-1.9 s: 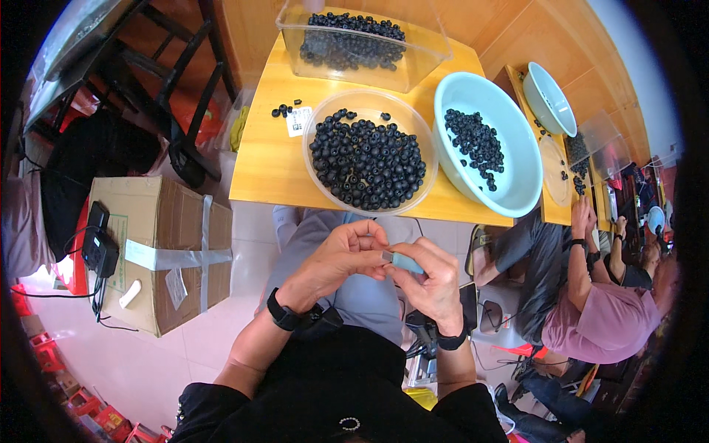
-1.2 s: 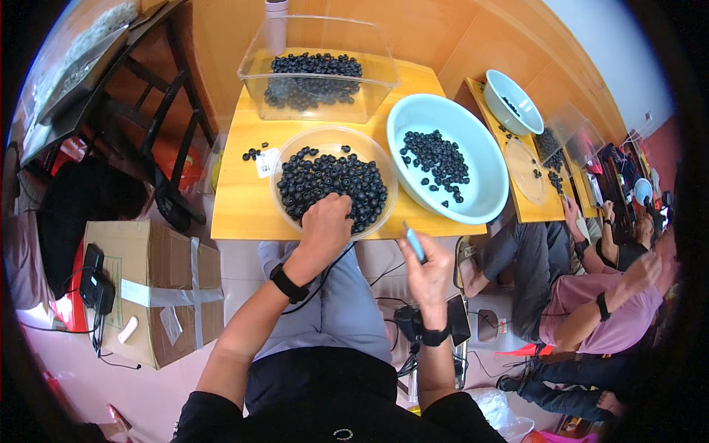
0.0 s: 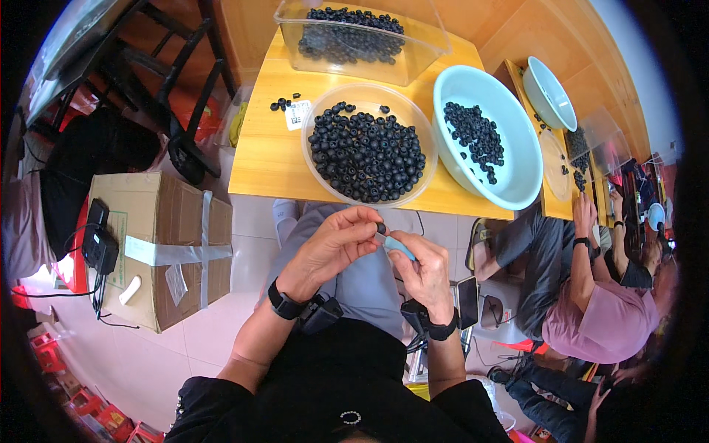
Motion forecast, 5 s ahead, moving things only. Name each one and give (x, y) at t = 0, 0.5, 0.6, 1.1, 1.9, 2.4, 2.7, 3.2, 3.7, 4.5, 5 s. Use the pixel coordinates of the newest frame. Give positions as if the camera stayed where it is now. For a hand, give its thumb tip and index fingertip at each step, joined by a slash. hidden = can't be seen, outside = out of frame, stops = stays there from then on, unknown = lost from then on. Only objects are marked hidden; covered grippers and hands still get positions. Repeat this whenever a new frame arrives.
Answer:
small knife with light blue handle: (397, 246) (399, 246) (399, 245) (424, 239) (416, 245) (400, 257) (399, 257) (403, 234) (405, 262) (408, 259) (397, 260)
black bead: (381, 228) (381, 233) (380, 233) (386, 245) (386, 256) (380, 242) (379, 242) (381, 268) (387, 262) (382, 246) (379, 247)
left hand: (368, 226)/(375, 217) (369, 229)/(376, 223) (368, 230)/(374, 226) (376, 242)/(381, 231) (379, 255)/(382, 242) (370, 240)/(375, 230) (369, 239)/(374, 230) (370, 257)/(374, 251) (381, 262)/(382, 245) (373, 246)/(376, 237) (370, 244)/(373, 237)
right hand: (391, 252)/(394, 238) (392, 250)/(395, 236) (393, 249)/(395, 237) (412, 244)/(414, 231) (394, 255)/(390, 248) (395, 264)/(397, 258) (394, 262)/(397, 257) (401, 239)/(405, 238) (384, 269)/(386, 252) (404, 265)/(403, 255) (392, 266)/(395, 258)

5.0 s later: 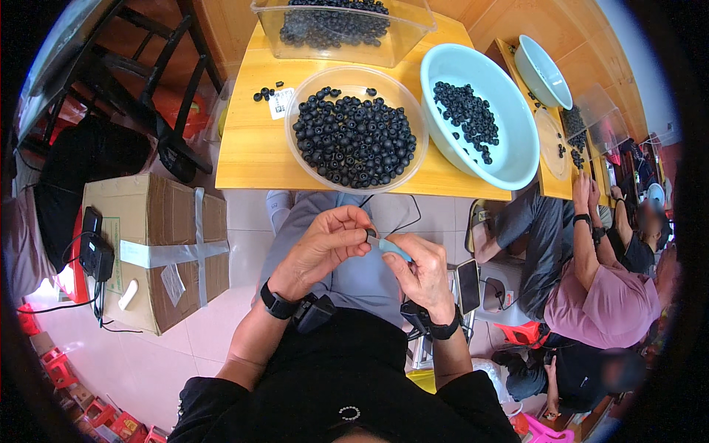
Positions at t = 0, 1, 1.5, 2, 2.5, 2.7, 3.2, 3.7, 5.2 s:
small knife with light blue handle: (391, 247) (405, 242) (394, 242) (515, 155) (443, 217) (429, 224) (402, 231) (389, 223) (428, 205)
black bead: (371, 235) (372, 245) (368, 258) hidden hidden hidden hidden hidden hidden
black bead: hidden hidden hidden hidden hidden hidden (354, 209) (349, 209) (365, 256)
left hand: (361, 231)/(364, 224) (366, 243)/(365, 234) (364, 257)/(364, 240) (340, 198)/(342, 193) (318, 158)/(319, 151) (320, 159)/(323, 146) (345, 210)/(356, 195) (340, 212)/(349, 198) (355, 257)/(356, 247)
right hand: (385, 253)/(389, 244) (381, 250)/(383, 236) (369, 259)/(369, 253) (486, 156)/(495, 135) (426, 216)/(427, 207) (413, 223)/(413, 215) (383, 233)/(384, 223) (385, 232)/(378, 225) (424, 209)/(422, 199)

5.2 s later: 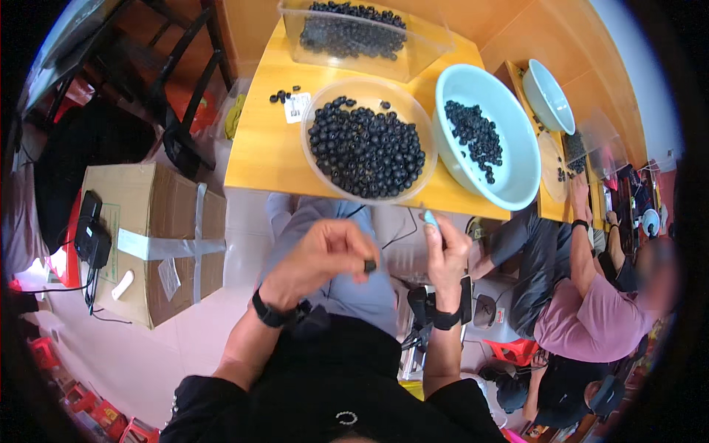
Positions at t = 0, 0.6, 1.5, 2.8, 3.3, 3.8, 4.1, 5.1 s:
small knife with light blue handle: (430, 219) (386, 252) (380, 257) (412, 240) (397, 231) (386, 233) (389, 235) (397, 241)
black bead: (369, 266) (367, 235) hidden hidden hidden hidden hidden hidden
black bead: hidden hidden hidden (356, 157) (371, 211) (372, 216) (371, 218) (373, 245)
left hand: (360, 266)/(361, 256) (358, 235)/(362, 226) (363, 248)/(366, 233) (353, 157)/(359, 149) (362, 208)/(370, 197) (359, 214)/(368, 203) (359, 216)/(368, 206) (365, 239)/(365, 226)
right hand: (427, 223)/(425, 213) (378, 258)/(381, 248) (373, 263)/(372, 244) (402, 239)/(404, 229) (393, 235)/(394, 222) (381, 239)/(385, 225) (381, 240)/(386, 226) (367, 254)/(373, 239)

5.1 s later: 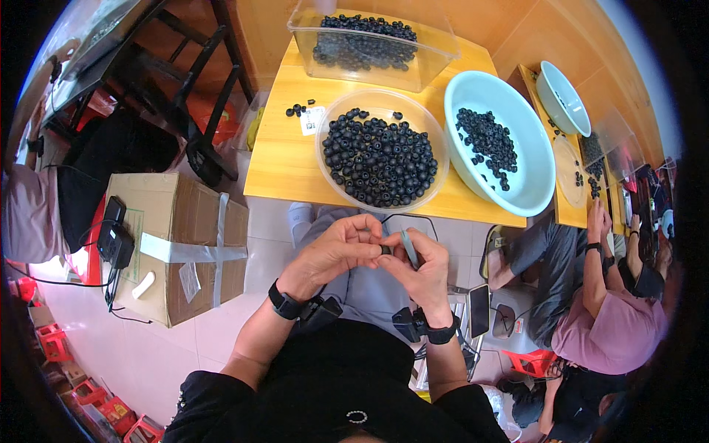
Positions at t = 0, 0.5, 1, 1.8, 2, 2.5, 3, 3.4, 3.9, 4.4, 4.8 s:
small knife with light blue handle: (409, 247) (401, 249) (520, 200) (438, 242) (429, 241) (413, 235) (403, 234) (402, 236) (455, 215) (399, 249) (402, 245)
black bead: hidden hidden hidden (374, 164) (367, 179) (380, 206) (389, 215) (386, 221) (383, 236) stops
left hand: (377, 245)/(378, 232) (377, 249)/(379, 236) (367, 161)/(371, 146) (365, 160)/(370, 153) (359, 180)/(369, 166) (371, 203)/(381, 192) (378, 213)/(388, 205) (374, 217)/(384, 210) (372, 239)/(382, 230) (373, 228)/(382, 219) (370, 229)/(378, 221)
right hand: (379, 260)/(386, 245) (376, 265)/(381, 253) (499, 196)/(512, 177) (425, 242)/(427, 231) (416, 240)/(417, 230) (406, 244)/(407, 229) (397, 241)/(401, 223) (394, 243)/(401, 224) (454, 220)/(455, 212) (397, 253)/(400, 239) (395, 252)/(400, 237)

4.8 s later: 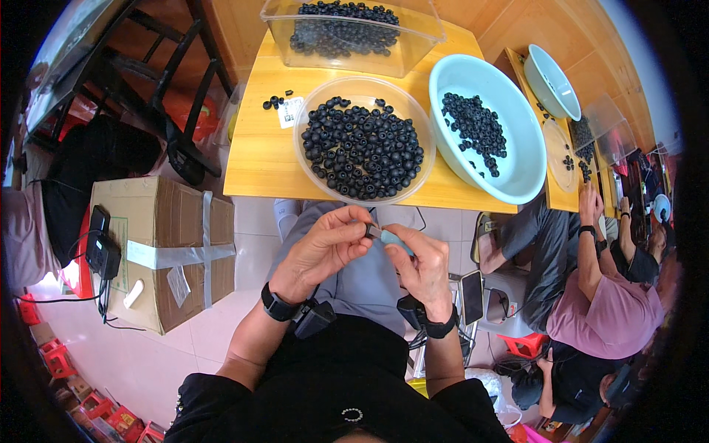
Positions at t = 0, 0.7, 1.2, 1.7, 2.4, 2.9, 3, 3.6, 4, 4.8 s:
small knife with light blue handle: (391, 239) (452, 197) (464, 216) (432, 229) (400, 236) (400, 239) (399, 239) (424, 239) (410, 243) (519, 157)
black bead: (370, 230) (439, 186) hidden hidden hidden hidden hidden hidden hidden hidden
black bead: hidden hidden hidden (391, 193) (381, 218) (380, 225) (380, 225) (380, 235) (385, 248) hidden
left hand: (357, 225)/(366, 216) (369, 221)/(372, 212) (370, 166)/(368, 156) (386, 196)/(392, 184) (372, 218)/(378, 207) (370, 222)/(373, 215) (369, 223)/(373, 216) (370, 234)/(375, 223) (376, 246)/(379, 233) (362, 185)/(365, 180)
right hand: (385, 248)/(389, 232) (440, 203)/(447, 183) (453, 213)/(461, 200) (421, 228)/(426, 216) (393, 240)/(396, 230) (391, 242)/(396, 233) (390, 242)/(395, 233) (398, 249)/(404, 231) (380, 257)/(384, 243) (495, 159)/(506, 137)

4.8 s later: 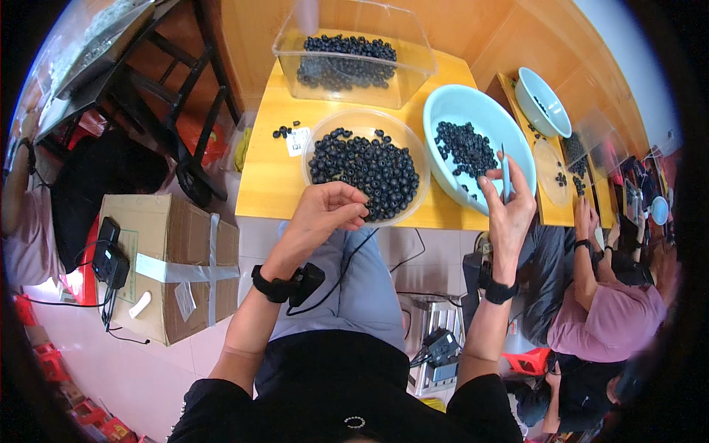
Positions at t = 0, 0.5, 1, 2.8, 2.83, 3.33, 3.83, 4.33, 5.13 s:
small knife with light blue handle: (505, 176) (446, 233) (437, 242) (419, 244) (418, 248) (395, 262) (435, 240) (452, 217) (409, 209)
black bead: hidden hidden hidden (373, 253) (376, 253) (373, 273) (412, 241) hidden hidden
left hand: (363, 208)/(366, 203) (379, 192)/(384, 181) (389, 198)/(388, 188) (364, 259)/(367, 248) (365, 257)/(368, 247) (369, 272)/(371, 256) (379, 258)/(379, 251) (315, 205)/(310, 192) (309, 203)/(291, 160)
right hand: (483, 180)/(493, 159) (433, 233)/(435, 226) (425, 243)/(421, 236) (411, 252)/(413, 242) (407, 255)/(410, 243) (374, 275)/(372, 264) (413, 250)/(416, 235) (438, 215)/(450, 199) (393, 216)/(397, 200)

